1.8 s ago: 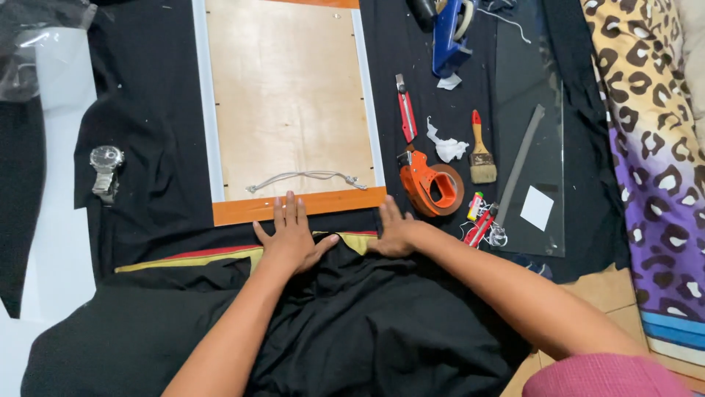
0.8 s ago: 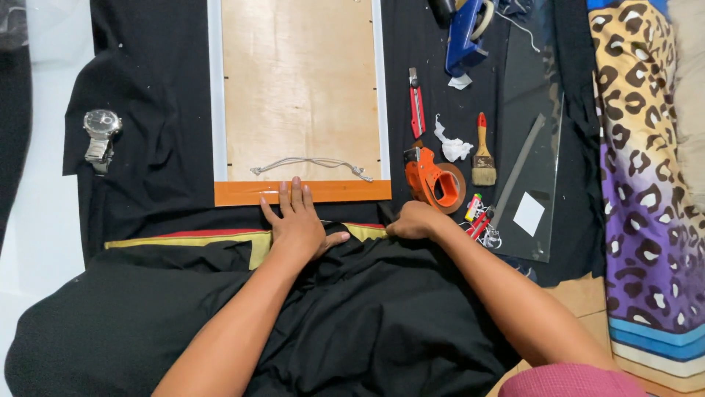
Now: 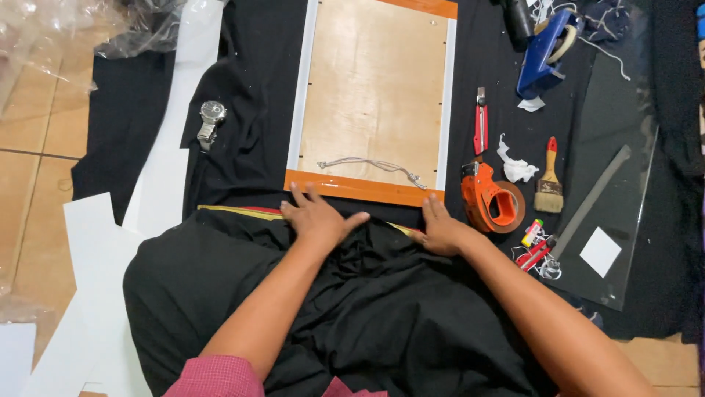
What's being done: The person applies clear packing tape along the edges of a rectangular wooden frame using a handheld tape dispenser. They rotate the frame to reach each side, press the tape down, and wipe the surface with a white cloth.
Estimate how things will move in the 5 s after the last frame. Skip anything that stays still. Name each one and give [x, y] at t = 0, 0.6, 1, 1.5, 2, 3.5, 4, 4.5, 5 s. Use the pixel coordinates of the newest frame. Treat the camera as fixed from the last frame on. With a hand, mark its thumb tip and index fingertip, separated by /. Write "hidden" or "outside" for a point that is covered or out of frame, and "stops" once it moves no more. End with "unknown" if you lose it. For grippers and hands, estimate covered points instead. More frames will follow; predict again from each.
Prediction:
orange handheld tape dispenser: [490, 200] [490, 200] [490, 200] [490, 200] [490, 200] [557, 151] [621, 173] outside [564, 114]
yellow and red cushion: [403, 230] [403, 230] [403, 230] [403, 230] [403, 230] [403, 230] [375, 231] [430, 251] [409, 251]
left hand: [366, 215]/[311, 188] [327, 192]/[273, 167] [325, 186]/[279, 173] [301, 186]/[288, 176] [332, 202]/[288, 174] [409, 260]/[401, 230] [452, 259]/[424, 244] [477, 282]/[454, 270] [433, 230]/[407, 207]
right hand: [409, 232]/[425, 203] [429, 206]/[440, 211] [428, 208]/[445, 212] [438, 198]/[470, 204] [436, 206]/[454, 210] [548, 165]/[583, 152] [623, 185]/[663, 176] outside [592, 123]/[572, 96]

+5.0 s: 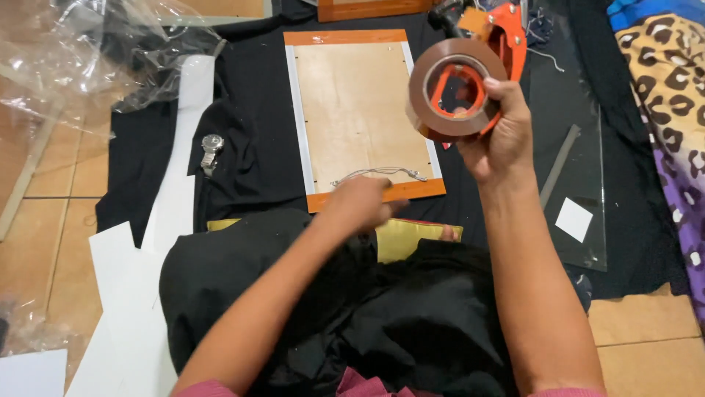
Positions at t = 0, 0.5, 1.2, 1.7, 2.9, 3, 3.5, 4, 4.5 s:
orange handheld tape dispenser: [471, 79] [451, 96] [381, 107] [346, 111] [308, 57] [304, 55] stops
left hand: [409, 202]/[386, 192] [325, 132]/[301, 147] [328, 105]/[328, 127] [325, 92]/[326, 101] [300, 36]/[295, 39] stops
right hand: [487, 80]/[474, 66] [463, 102]/[449, 96] [381, 122]/[391, 111] [353, 132]/[356, 103] [301, 72]/[320, 54] [297, 69]/[315, 53] [291, 61]/[312, 53] stops

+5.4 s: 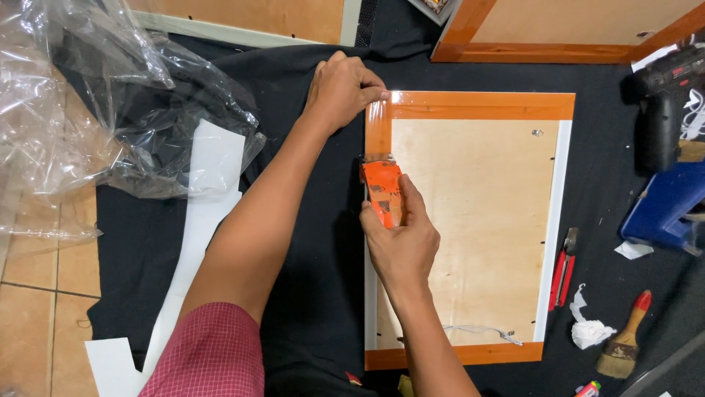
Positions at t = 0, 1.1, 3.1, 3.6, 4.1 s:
orange handheld tape dispenser: [382, 192] [382, 193] [378, 362] stops
left hand: [388, 92]/[386, 93] [346, 159]/[398, 103] unknown
right hand: [368, 207]/[403, 176] [368, 208]/[401, 177] [363, 391]/[380, 348] [363, 388]/[379, 347] [363, 385]/[380, 343]

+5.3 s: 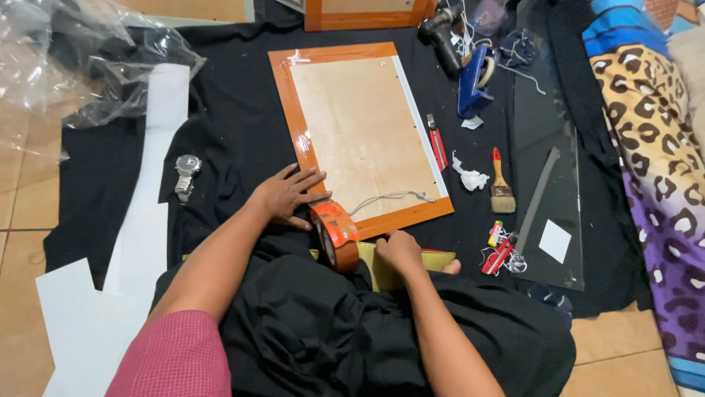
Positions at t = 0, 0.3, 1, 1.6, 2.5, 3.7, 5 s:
orange handheld tape dispenser: [335, 234] [335, 234] [335, 234] [335, 234] [335, 234] [335, 234] [311, 211]
yellow and red cushion: [405, 266] [405, 266] [405, 266] [413, 250] [404, 293] [403, 273] [403, 261]
yellow and red cushion: [203, 243] [203, 243] [203, 243] [203, 243] [230, 269] hidden [286, 280]
left hand: [310, 229]/[331, 193] [312, 221]/[331, 188] [306, 224]/[329, 179] [311, 228]/[302, 218] [319, 267]/[319, 264] [321, 287]/[313, 281] [300, 225]/[322, 168]
right hand: [380, 241]/[383, 236] [378, 237]/[383, 232] [361, 207]/[367, 214] [354, 248]/[356, 228] [334, 315]/[338, 302] [351, 315]/[345, 300] [305, 214]/[313, 192]

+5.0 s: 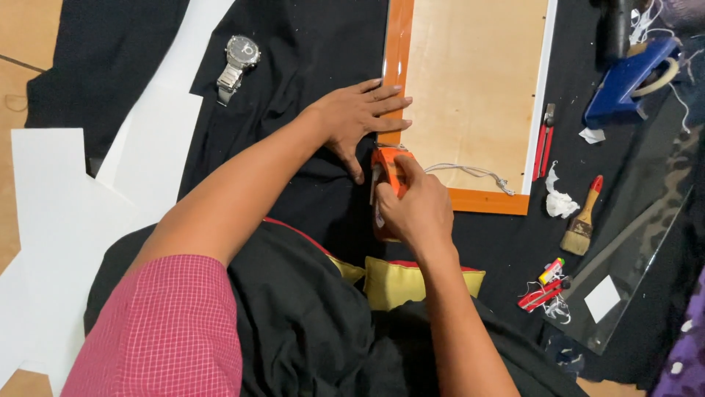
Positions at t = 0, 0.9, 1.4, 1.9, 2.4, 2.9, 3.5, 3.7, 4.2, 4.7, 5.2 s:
orange handheld tape dispenser: [389, 185] [399, 237] [398, 232] stops
left hand: [356, 186]/[409, 127] [363, 186]/[413, 124] [364, 186]/[413, 124] [364, 187]/[412, 125] [404, 176]/[417, 122] [408, 214]/[414, 135] [402, 218]/[416, 133] [402, 217]/[415, 132] [398, 212]/[415, 132] [388, 209]/[415, 134] [386, 209]/[414, 135]
right hand: [384, 190]/[397, 160] [388, 258]/[404, 222] [392, 249]/[401, 218] [392, 247]/[398, 216] [392, 246]/[397, 218] [387, 249]/[395, 223] [394, 250]/[397, 223] [393, 250]/[396, 223] [394, 247]/[394, 221] [394, 241]/[393, 220] [389, 241]/[391, 221]

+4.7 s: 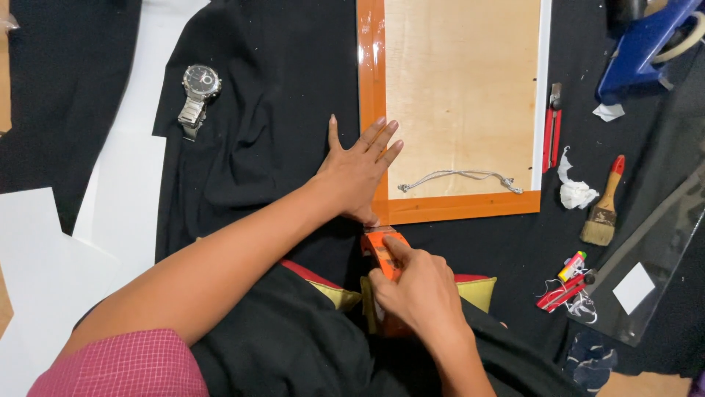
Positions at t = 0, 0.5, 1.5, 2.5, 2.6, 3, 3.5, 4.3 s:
orange handheld tape dispenser: [384, 256] [384, 260] [563, 254] [556, 249] stops
left hand: [380, 228]/[402, 142] [378, 228]/[401, 143] [357, 240]/[371, 194] [365, 215]/[370, 182] [366, 214]/[371, 184] [390, 242]/[379, 207] [378, 239]/[382, 201] [388, 247]/[377, 218]
right hand: [383, 273]/[384, 244] [377, 273]/[382, 245] [530, 258]/[535, 244] [357, 192]/[360, 149] [347, 143]/[360, 100] outside outside outside

